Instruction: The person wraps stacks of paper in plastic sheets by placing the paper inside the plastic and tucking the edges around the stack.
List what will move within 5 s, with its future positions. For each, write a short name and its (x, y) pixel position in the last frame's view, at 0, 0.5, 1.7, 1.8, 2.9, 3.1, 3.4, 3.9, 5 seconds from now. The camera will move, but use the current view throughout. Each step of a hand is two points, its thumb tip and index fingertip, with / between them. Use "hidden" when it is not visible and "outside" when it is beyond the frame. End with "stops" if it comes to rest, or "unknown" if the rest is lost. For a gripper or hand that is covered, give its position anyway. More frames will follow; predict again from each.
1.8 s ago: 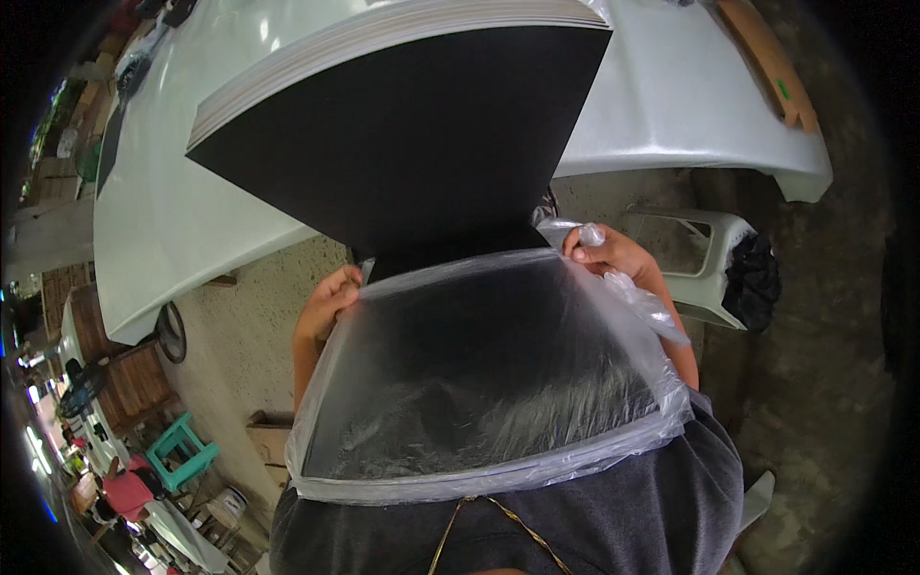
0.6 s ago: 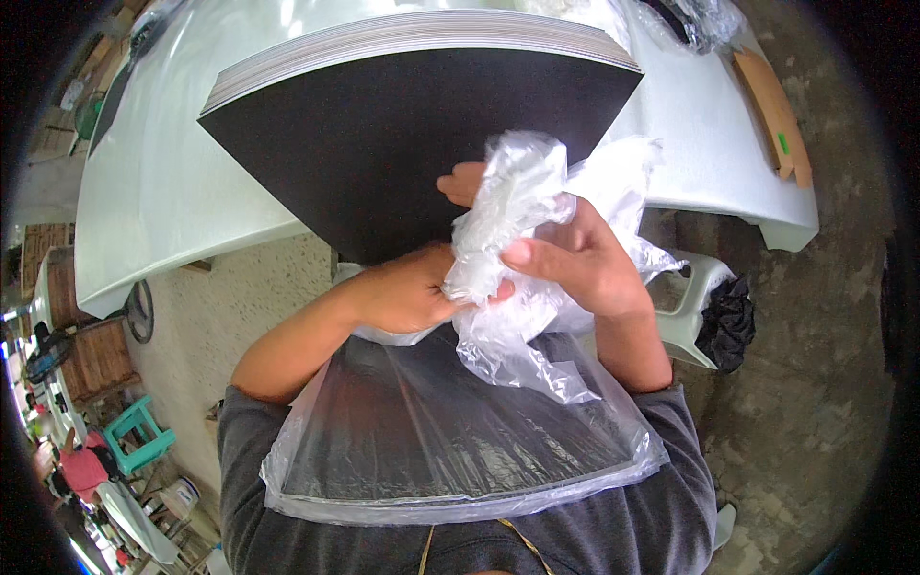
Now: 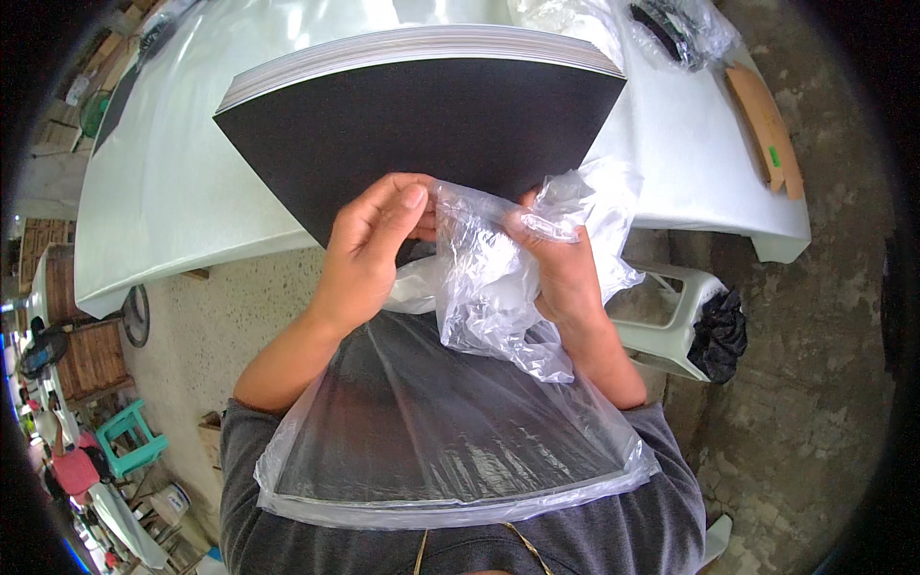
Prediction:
bunch of clear plastic bags: (532, 266) (503, 262) (579, 321) (596, 330) (596, 289) (574, 235) (667, 229) (542, 298) (567, 296)
black and white paper sheet: (424, 144) (424, 144) (424, 144) (424, 144) (424, 144) (395, 179) (417, 288) (427, 193) (443, 385)
clear plastic bag: (482, 244) (471, 240) (519, 248) (524, 247) (441, 217) (395, 161) (416, 329) (427, 193) (443, 387)
left hand: (423, 188)/(442, 200) (442, 217)/(438, 225) (412, 291)/(414, 292) (381, 308)/(396, 300) (282, 252)/(277, 240) (261, 148)/(242, 115) (255, 328)/(240, 298) (293, 241)/(302, 225) (347, 281)/(353, 281)
right hand: (504, 220)/(518, 211) (491, 215)/(496, 205) (622, 196)/(601, 201) (655, 192)/(617, 192) (663, 185)/(683, 182) (637, 145)/(634, 80) (635, 270)/(643, 244) (572, 220)/(566, 228) (535, 274)/(532, 267)

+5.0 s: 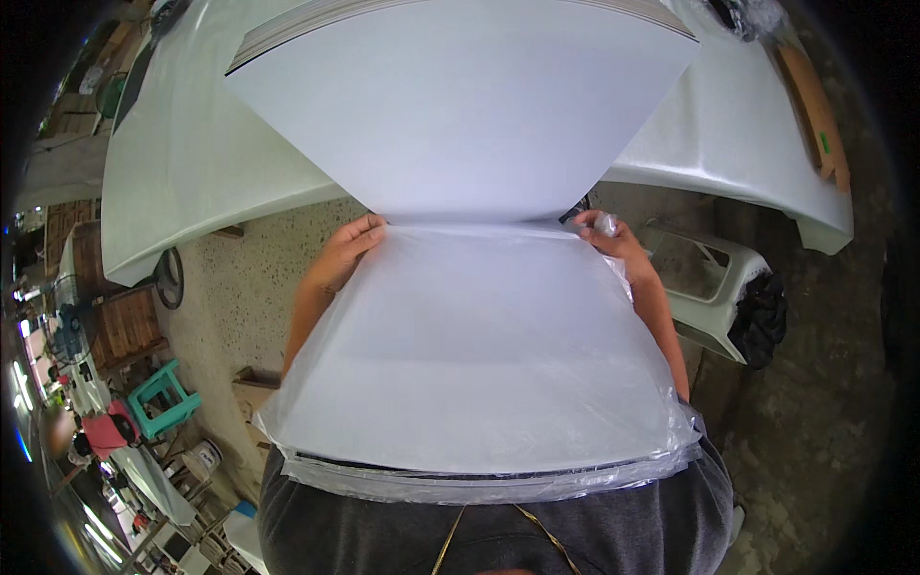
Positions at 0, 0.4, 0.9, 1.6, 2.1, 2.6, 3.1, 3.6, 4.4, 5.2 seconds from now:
bunch of clear plastic bags: (615, 259) (600, 259) (727, 230) (557, 185) (544, 202) (553, 204) (599, 202) (651, 320) (660, 325) (727, 288)
black and white paper sheet: (482, 345) (482, 345) (482, 374) stops
black and white paper sheet: (467, 115) (467, 115) (467, 115) (467, 115) (467, 115) (467, 115) (467, 115) (467, 115) (467, 115) (511, 258)
clear plastic bag: (482, 348) (482, 348) (482, 381) stops
clear plastic bag: hidden hidden hidden hidden (492, 200) (518, 202) (571, 240) (550, 198) (504, 223) (493, 270)
left hand: (382, 235)/(390, 235) (395, 224)/(390, 200) (416, 302)/(421, 195) (498, 180)/(498, 158) (431, 140)/(446, 140) (491, 173)/(490, 175) (514, 305)/(520, 287) (392, 217)/(401, 209) (386, 282)/(421, 257) (300, 318)/(315, 289)
right hand: (583, 233)/(579, 225) (567, 211)/(568, 212) (861, 263)/(846, 188) (548, 154)/(544, 146) (541, 161)/(534, 137) (573, 145)/(552, 127) (636, 167)/(605, 124) (707, 185)/(672, 152) (716, 204)/(677, 147) (740, 252)/(726, 219)

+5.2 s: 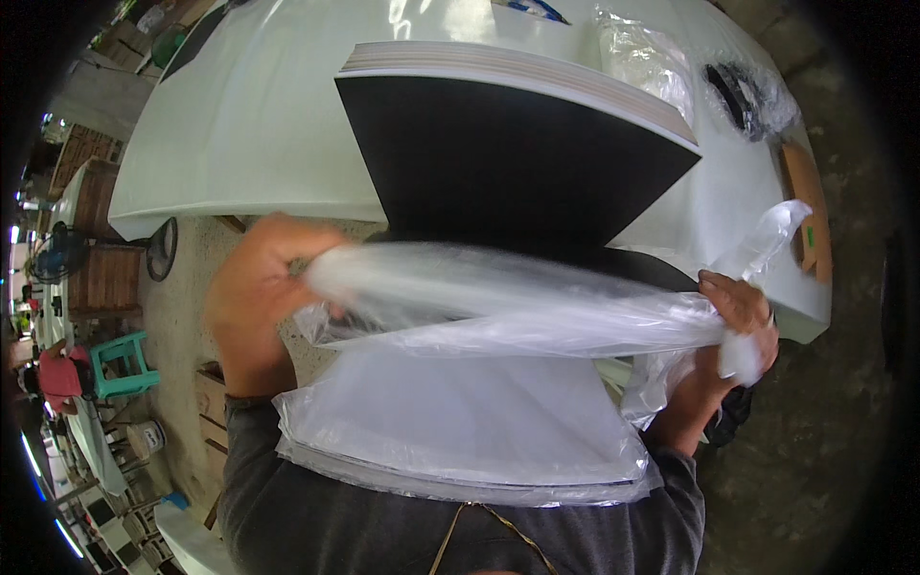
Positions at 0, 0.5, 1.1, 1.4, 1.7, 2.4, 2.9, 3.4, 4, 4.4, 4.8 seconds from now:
bunch of clear plastic bags: (697, 338) (633, 313) (603, 301) (695, 293) (653, 273) (594, 267) (598, 276) (642, 282) (674, 370) (681, 366) (666, 376)
black and white paper sheet: (517, 302) (482, 355) (471, 350) (486, 389) stops
clear plastic bag: (510, 302) (481, 358) (470, 355) (486, 392) stops
clear plastic bag: hidden hidden hidden hidden hidden hidden (540, 267) (546, 270) (566, 289) (563, 297) (575, 280)
left hand: (340, 302)/(360, 280) (383, 255)/(394, 250) (394, 257)/(385, 232) (388, 321)/(428, 251) (582, 319)/(592, 271) (530, 207)/(530, 204) (548, 229)/(540, 229) (533, 232)/(537, 255) (478, 282)/(478, 295) (456, 324)/(451, 330) (444, 247)/(455, 265)
right hand: (710, 309)/(701, 284) (593, 287)/(589, 280) (607, 265)/(608, 259) (758, 266)/(750, 251) (653, 208)/(598, 166) (568, 227)/(574, 205) (565, 234)/(568, 220) (567, 275)/(562, 259) (659, 258)/(658, 243) (684, 252)/(656, 239) (707, 274)/(673, 230)

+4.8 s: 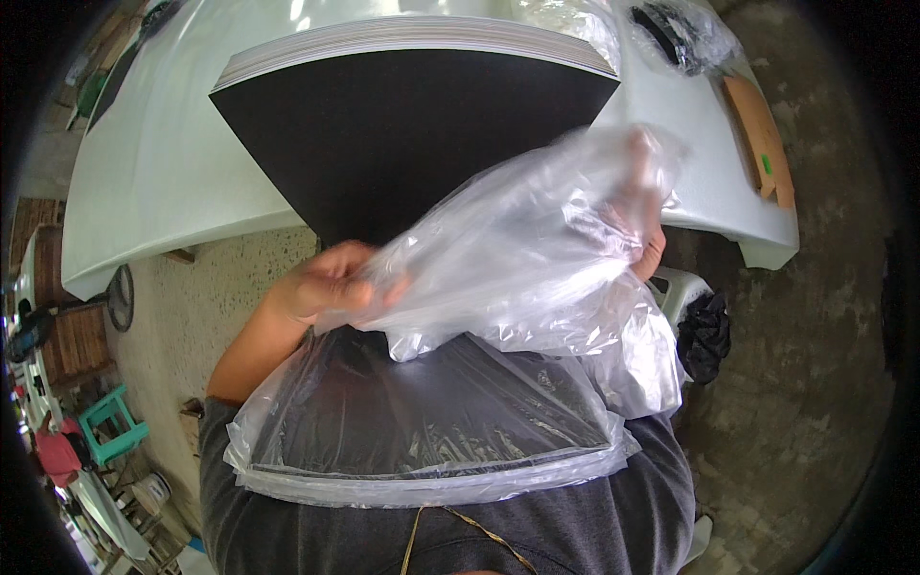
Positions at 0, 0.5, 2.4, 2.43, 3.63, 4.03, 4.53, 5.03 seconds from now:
bunch of clear plastic bags: (625, 338) (603, 289) (602, 260) (588, 256) (511, 235) (514, 239) (521, 249) (590, 281)
clear plastic bag: (503, 252) (430, 171) (420, 388) stops
clear plastic bag: hidden hidden hidden hidden hidden hidden (466, 205) (512, 265)
left hand: (359, 244)/(376, 259) (230, 257)/(208, 188) (366, 246)/(367, 219) (395, 238)/(390, 211) (442, 193)/(434, 203) (452, 189)/(447, 181) (397, 148)/(401, 157) (476, 310)/(482, 291)
right hand: (654, 221)/(608, 179) (684, 184)/(686, 175) (661, 144)/(589, 104) (633, 139)/(555, 102) (489, 177)/(473, 159) (509, 170)/(487, 163) (516, 196)/(508, 179) (575, 191)/(562, 166)

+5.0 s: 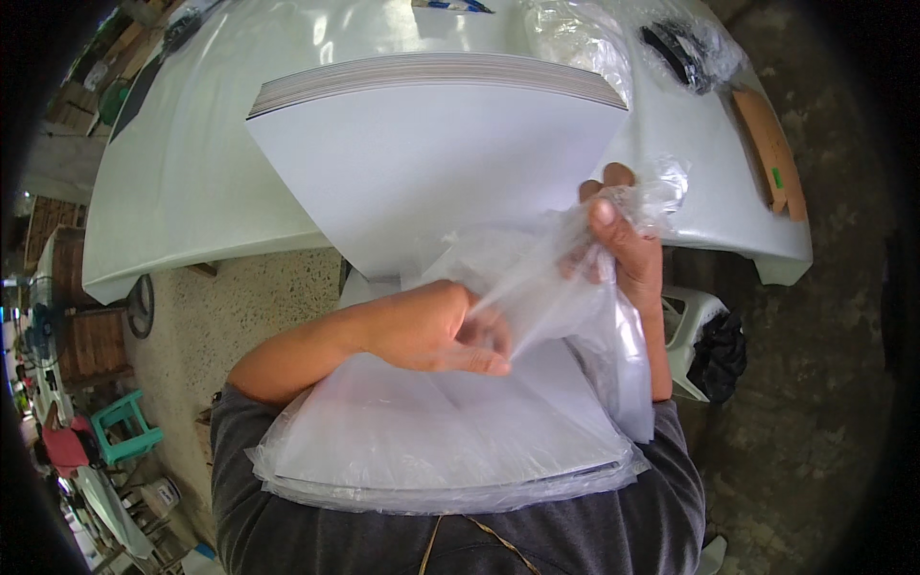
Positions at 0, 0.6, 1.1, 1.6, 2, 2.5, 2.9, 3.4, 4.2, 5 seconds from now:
bunch of clear plastic bags: (604, 302) (606, 333) (559, 362) (593, 290) (627, 332) (658, 281) (562, 329) (575, 299) (537, 303) (511, 279)
black and white paper sheet: (431, 172) (431, 172) (431, 172) (407, 185) (414, 280) (493, 326) (450, 243) (452, 404) stops
clear plastic bag: (532, 287) (464, 222) (432, 246) (378, 222) (419, 251) (488, 319) (461, 243) (451, 408) stops
left hand: (496, 329)/(502, 312) (285, 189)/(331, 161) (273, 294)/(301, 258) (243, 194)/(239, 165) (291, 250)/(309, 231) (293, 299)/(303, 270) (337, 275)/(344, 278) (343, 274)/(342, 257) (390, 259)/(389, 251) (457, 199)/(460, 203)
right hand: (589, 217)/(578, 193) (602, 284)/(580, 224) (604, 227)/(607, 198) (642, 195)/(647, 156) (667, 255)/(659, 216) (646, 284)/(619, 250) (548, 282)/(539, 277) (568, 265)/(576, 251) (601, 203)/(528, 179) (516, 203)/(499, 202)

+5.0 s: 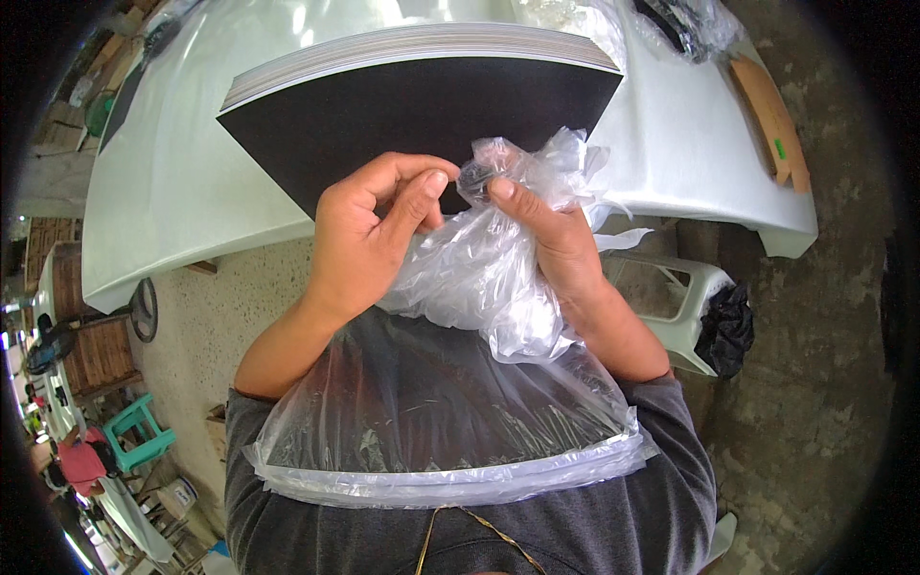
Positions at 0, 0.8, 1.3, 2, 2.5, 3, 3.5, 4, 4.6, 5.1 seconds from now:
bunch of clear plastic bags: (503, 259) (529, 295) (563, 296) (587, 324) (549, 233) (591, 290) (578, 305) (574, 281) (654, 269) (535, 235)
black and white paper sheet: (417, 129) (417, 129) (417, 129) (417, 129) (401, 159) (434, 221) (442, 268) (444, 362) (456, 367) (456, 367)
clear plastic bag: hidden (500, 213) (447, 218) (473, 251) (397, 133) (435, 217) (442, 271) (445, 366) (455, 371) (455, 371)
left hand: (439, 178)/(444, 182) (412, 128)/(440, 146) (339, 142)/(389, 148) (344, 331)/(366, 325) (244, 164)/(240, 112) (262, 245)/(287, 216) (300, 253)/(316, 246) (357, 254)/(358, 238) (322, 279)/(315, 248) (496, 247)/(483, 236)
right hand: (503, 178)/(486, 178) (562, 223)/(535, 181) (545, 240)/(546, 206) (654, 228)/(602, 176) (636, 135)/(638, 69) (634, 181)/(617, 187) (558, 251)/(551, 248) (525, 246)/(524, 239) (739, 217)/(688, 172) (488, 183)/(451, 154)

